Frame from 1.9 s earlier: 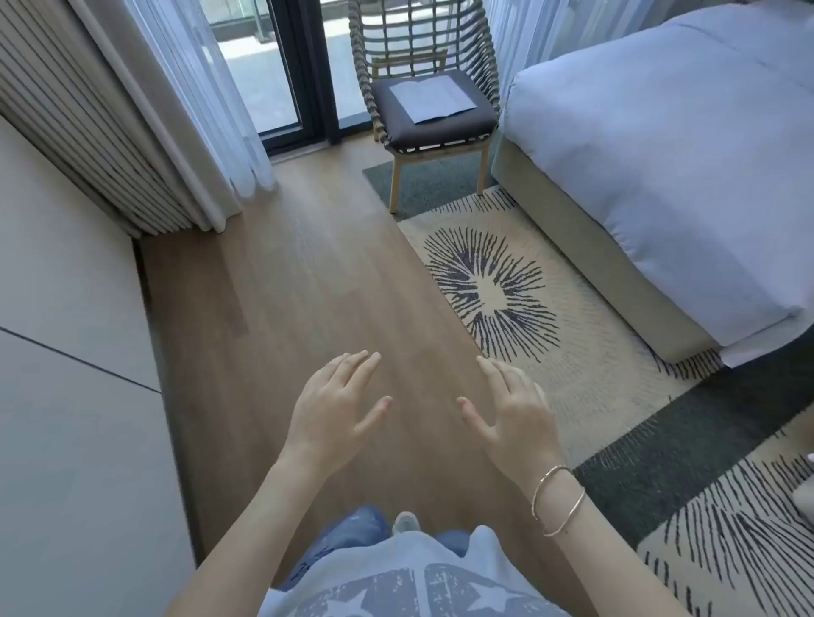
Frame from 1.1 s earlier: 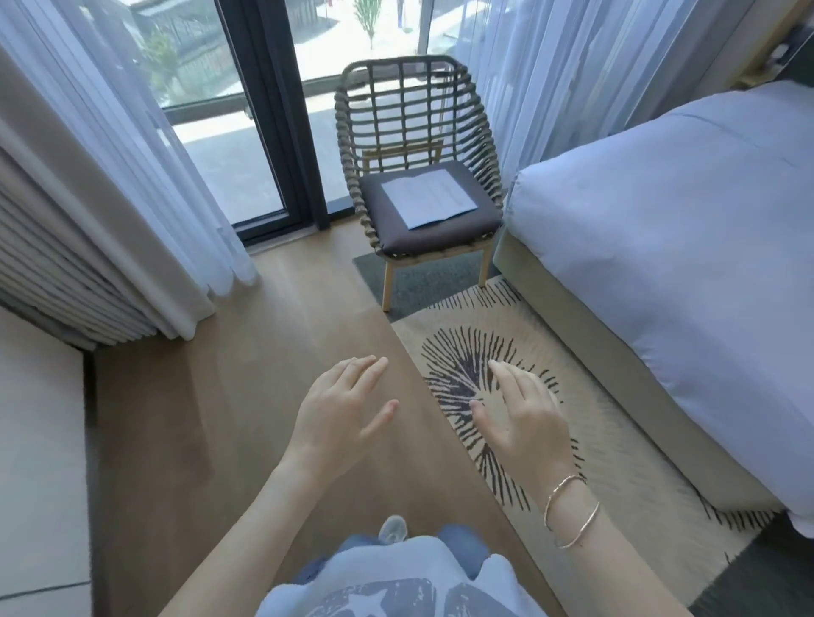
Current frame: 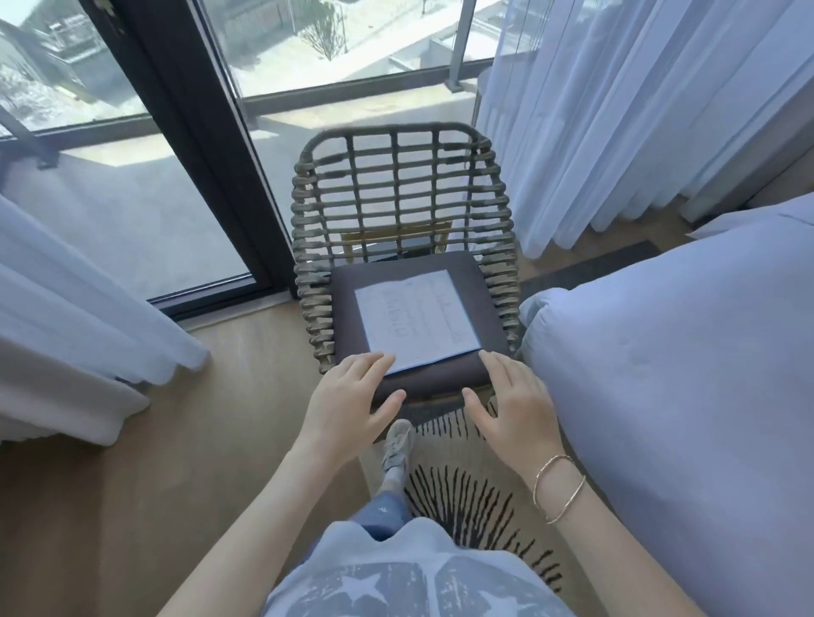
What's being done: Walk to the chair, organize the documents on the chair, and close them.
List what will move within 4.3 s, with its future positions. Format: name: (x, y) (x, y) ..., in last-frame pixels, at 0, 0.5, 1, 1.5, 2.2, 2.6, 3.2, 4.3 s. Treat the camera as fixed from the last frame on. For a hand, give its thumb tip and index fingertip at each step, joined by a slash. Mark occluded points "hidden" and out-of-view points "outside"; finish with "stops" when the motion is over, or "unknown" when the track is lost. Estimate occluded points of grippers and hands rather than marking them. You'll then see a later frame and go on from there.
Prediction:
white brochure with blue border: (416, 321) (416, 321) (416, 321) (416, 321) (414, 321) (413, 317) (415, 318) (441, 292)
left hand: (396, 391)/(388, 361) (404, 252)/(396, 235) (399, 247)/(388, 231) (408, 317)/(399, 301) (410, 340)/(401, 325) (402, 333)/(389, 317) (391, 340)/(370, 326) (445, 299)/(439, 288)
right hand: (471, 391)/(484, 361) (453, 254)/(465, 241) (452, 248)/(458, 229) (435, 303)/(438, 290) (432, 333)/(430, 316) (449, 323)/(451, 306) (459, 327)/(465, 310) (473, 282)/(472, 271)

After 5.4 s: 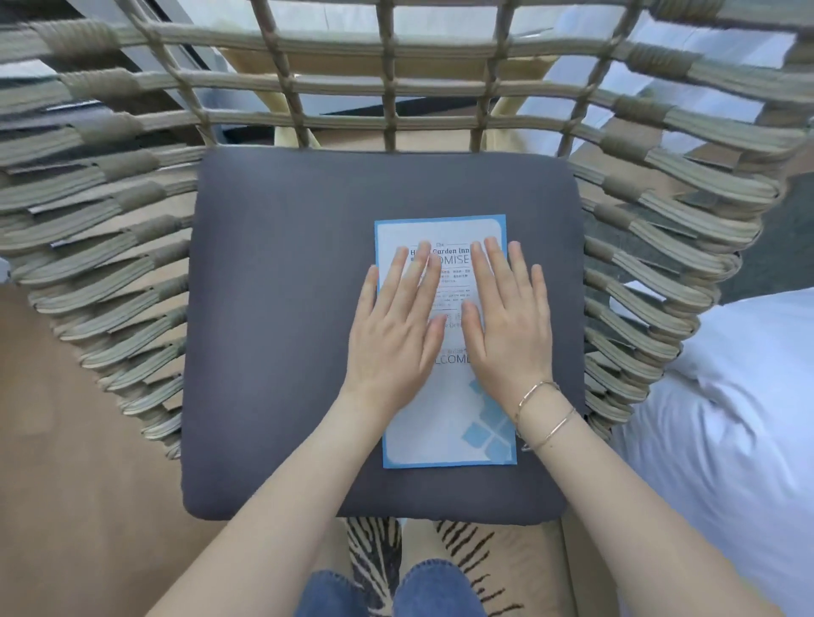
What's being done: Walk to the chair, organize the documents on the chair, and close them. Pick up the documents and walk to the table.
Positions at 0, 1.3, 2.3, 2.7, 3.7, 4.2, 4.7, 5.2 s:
white brochure with blue border: (445, 341) (441, 338) (440, 336) (442, 346) (472, 446) hidden hidden hidden
left hand: (436, 308)/(429, 256) (419, 337)/(405, 281) (426, 389)/(411, 340) (406, 365)/(371, 302) (367, 558)/(331, 352) unknown
right hand: (475, 296)/(482, 246) (474, 306)/(493, 255) (454, 387)/(468, 340) (503, 364)/(523, 307) (627, 483)/(645, 329) unknown

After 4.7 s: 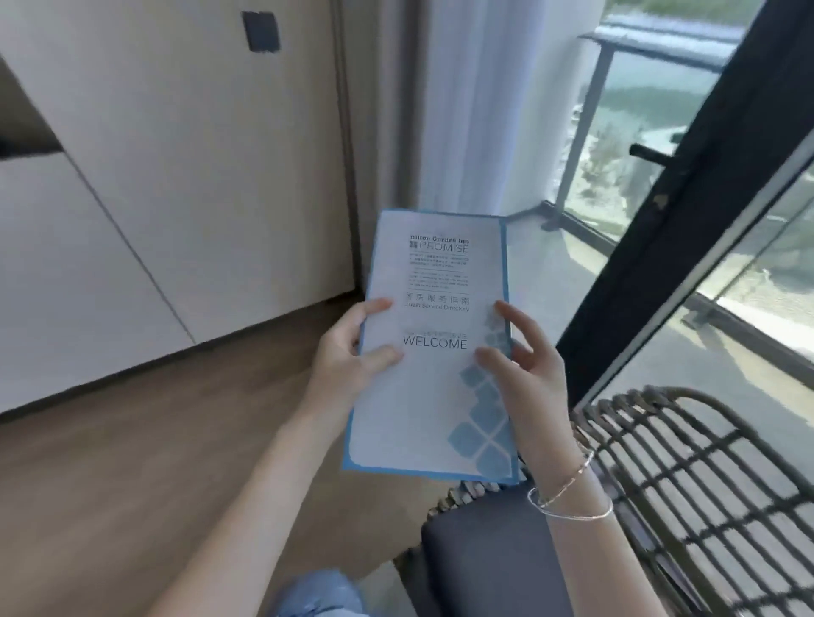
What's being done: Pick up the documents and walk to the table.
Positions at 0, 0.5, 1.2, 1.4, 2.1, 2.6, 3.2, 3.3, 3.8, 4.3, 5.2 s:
white brochure with blue border: (436, 341) outside outside outside hidden hidden hidden hidden hidden hidden hidden
left hand: (405, 357)/(397, 307) outside outside outside unknown
right hand: (480, 357)/(493, 307) (2, 359)/outside outside outside unknown

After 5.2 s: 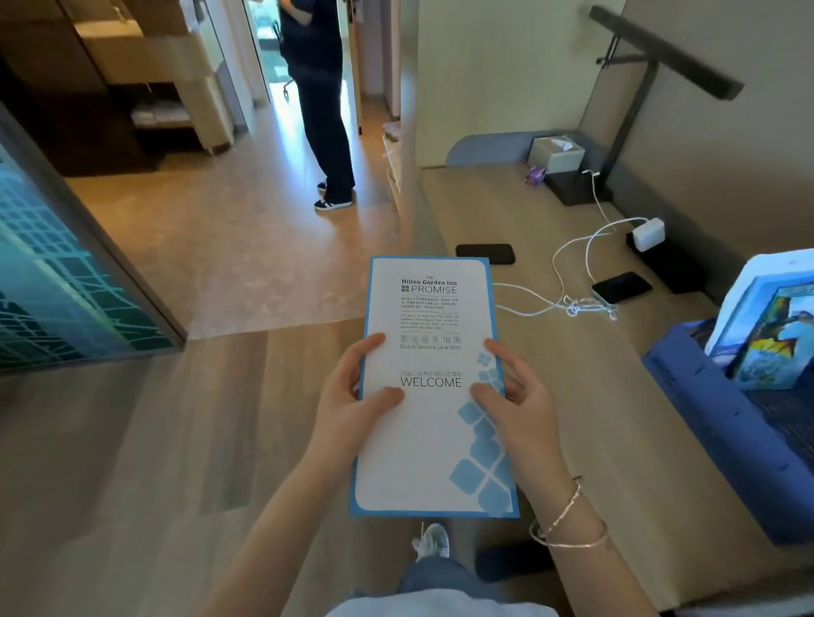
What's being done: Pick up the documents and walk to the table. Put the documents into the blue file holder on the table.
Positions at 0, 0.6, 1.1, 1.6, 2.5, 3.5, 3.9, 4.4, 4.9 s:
white brochure with blue border: (432, 382) (541, 246) (709, 289) outside outside (787, 316) (784, 313) (787, 309) (772, 307)
left hand: (399, 395)/(385, 342) (514, 244)/(518, 208) (667, 278)/(715, 245) (787, 315)/outside (793, 336)/outside (749, 353)/(776, 333) (749, 350)/(778, 328) (750, 345)/(774, 327) (743, 345)/(765, 324)
right hand: (474, 390)/(483, 345) (571, 267)/(592, 237) (733, 322)/(790, 308) outside outside (802, 347)/outside (789, 356)/outside (786, 353)/outside (777, 356)/outside

